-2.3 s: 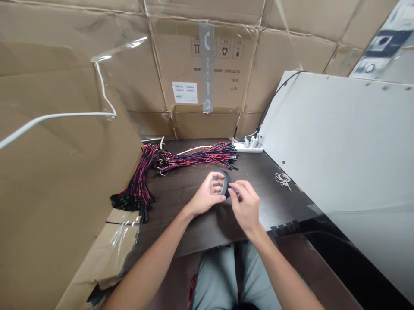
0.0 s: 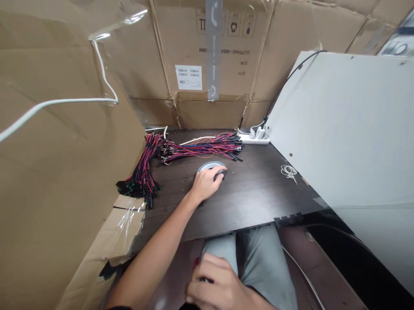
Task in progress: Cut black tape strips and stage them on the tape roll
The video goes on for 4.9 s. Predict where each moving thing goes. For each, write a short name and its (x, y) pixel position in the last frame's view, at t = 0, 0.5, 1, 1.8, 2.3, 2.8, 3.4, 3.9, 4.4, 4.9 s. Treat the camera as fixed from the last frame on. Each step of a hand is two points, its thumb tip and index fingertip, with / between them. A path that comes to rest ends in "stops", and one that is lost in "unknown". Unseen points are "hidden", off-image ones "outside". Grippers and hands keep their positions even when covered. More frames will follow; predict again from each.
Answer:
black tape strip: (206, 280) (202, 254) (208, 244) (213, 241) stops
left hand: (222, 176)/(227, 171) (225, 182)/(230, 176) stops
right hand: (185, 307)/(184, 309) (203, 260)/(204, 250) (201, 251)/(211, 237) (203, 247)/(217, 236) (204, 242)/(215, 235) (205, 244)/(220, 231) (204, 242)/(219, 229) (204, 241)/(215, 232) (203, 240)/(213, 241) (202, 240)/(212, 241)

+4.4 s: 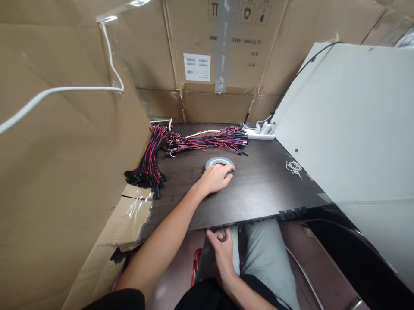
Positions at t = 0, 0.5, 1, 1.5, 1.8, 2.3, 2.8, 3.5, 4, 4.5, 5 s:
black tape roll: (219, 167) (220, 167) (219, 168) (233, 165) (235, 165) (237, 169) (230, 169) (225, 171) (225, 169) (221, 164) (217, 166)
black tape strip: hidden hidden hidden hidden hidden hidden hidden hidden (238, 174) (250, 205) (263, 237)
left hand: (231, 176)/(235, 172) (231, 176)/(235, 171) (231, 175)/(235, 171) (238, 179)/(236, 157) (240, 180)/(238, 159) (240, 177)/(246, 174) (236, 173)/(243, 169) (234, 179)/(240, 164) (233, 173)/(234, 172) (228, 167)/(226, 176) (229, 173)/(225, 178)
right hand: (208, 229)/(217, 230) (206, 229)/(216, 231) (209, 229)/(217, 227) (250, 192)/(250, 185) (244, 166)/(241, 166) (251, 178)/(247, 181) (238, 182)/(252, 161) (241, 173)/(238, 176) (239, 173)/(237, 177) unknown

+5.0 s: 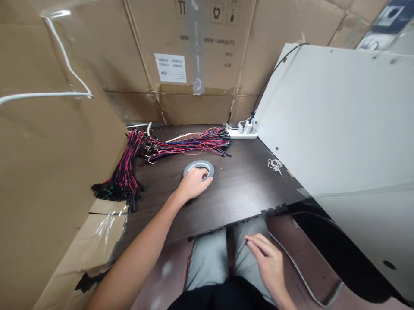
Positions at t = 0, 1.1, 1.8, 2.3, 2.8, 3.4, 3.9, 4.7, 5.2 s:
black tape roll: (199, 171) (203, 170) (202, 170) (203, 170) (203, 170) (202, 169) (216, 174) (216, 178) (214, 178)
black tape strip: (246, 241) (263, 211) (264, 212) (263, 212) (263, 212) (265, 212) (268, 213) stops
left hand: (211, 178)/(207, 183) (215, 176)/(211, 179) (215, 177)/(211, 179) (215, 177)/(211, 179) (215, 177)/(211, 179) (214, 178)/(210, 178) (225, 191)/(223, 173) (224, 190)/(228, 186) (223, 190)/(230, 186)
right hand: (247, 241)/(244, 240) (265, 216)/(270, 210) (267, 218)/(272, 213) (264, 215)/(269, 211) (264, 215)/(268, 210) (263, 219)/(269, 233) (230, 178)/(225, 174) (234, 192)/(233, 188) (229, 191)/(228, 186)

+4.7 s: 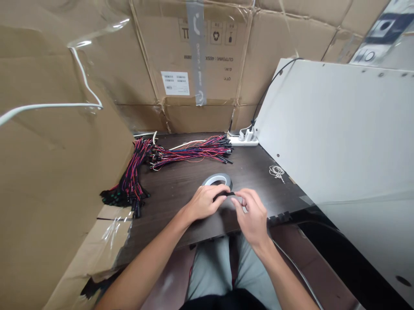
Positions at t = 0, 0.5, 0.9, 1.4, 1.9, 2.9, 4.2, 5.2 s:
black tape roll: (217, 185) (215, 185) (214, 187) (206, 179) (210, 182) stops
black tape strip: hidden hidden (230, 197) (243, 211) (258, 225) (181, 253) (186, 247) (187, 250)
left hand: (225, 196)/(229, 193) (224, 197)/(230, 193) (223, 196)/(227, 184) (216, 186)/(216, 184) (219, 190)/(219, 185) stops
right hand: (234, 199)/(233, 195) (230, 198)/(228, 192) (232, 193)/(229, 201) (224, 268)/(217, 275) (261, 223)/(256, 226) (181, 260)/(180, 259) (181, 249)/(183, 258) (184, 256)/(186, 253)

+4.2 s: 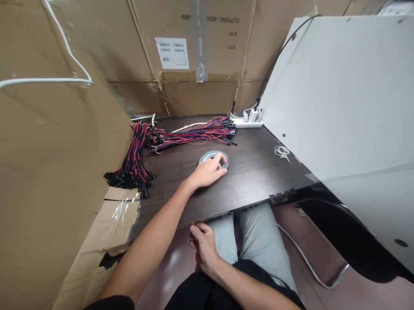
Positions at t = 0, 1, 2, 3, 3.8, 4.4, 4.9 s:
black tape roll: (213, 162) (215, 161) (214, 162) (214, 162) (227, 158) stops
black tape strip: (193, 224) (195, 227) (195, 226) (196, 224) (201, 219) stops
left hand: (225, 170)/(225, 165) (225, 170)/(225, 165) (226, 170)/(226, 166) (225, 170)/(225, 166) (232, 174)/(225, 155) stops
right hand: (189, 225)/(191, 233) (193, 231)/(194, 229) (189, 235)/(198, 228) (189, 226)/(196, 222) unknown

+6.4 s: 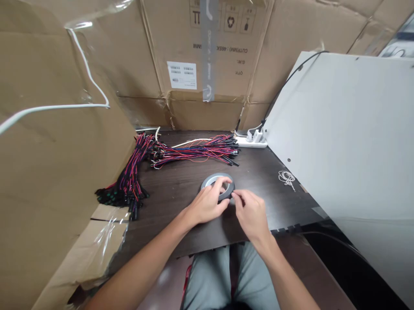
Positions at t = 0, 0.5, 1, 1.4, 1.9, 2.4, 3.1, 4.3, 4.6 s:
black tape roll: (217, 187) (219, 190) (205, 177) (209, 180) (211, 180) (210, 182) (210, 181) (222, 187) (224, 189)
black tape strip: hidden (230, 199) (251, 223) (265, 240) (275, 232) (275, 232) (275, 232) (287, 235) (287, 235)
left hand: (226, 200)/(232, 185) (226, 198)/(227, 192) (214, 184)/(211, 185) (218, 190)/(217, 189) (220, 189)/(218, 188) (220, 190)/(218, 188) (220, 190)/(218, 189) (228, 207)/(224, 189) (231, 210)/(224, 190)
right hand: (235, 193)/(230, 196) (236, 200)/(229, 203) (225, 256)/(213, 259) (267, 242)/(264, 237) (273, 253)/(275, 240) (275, 236)/(298, 232) (272, 233)/(290, 233) (246, 212)/(248, 198) (234, 200)/(229, 192)

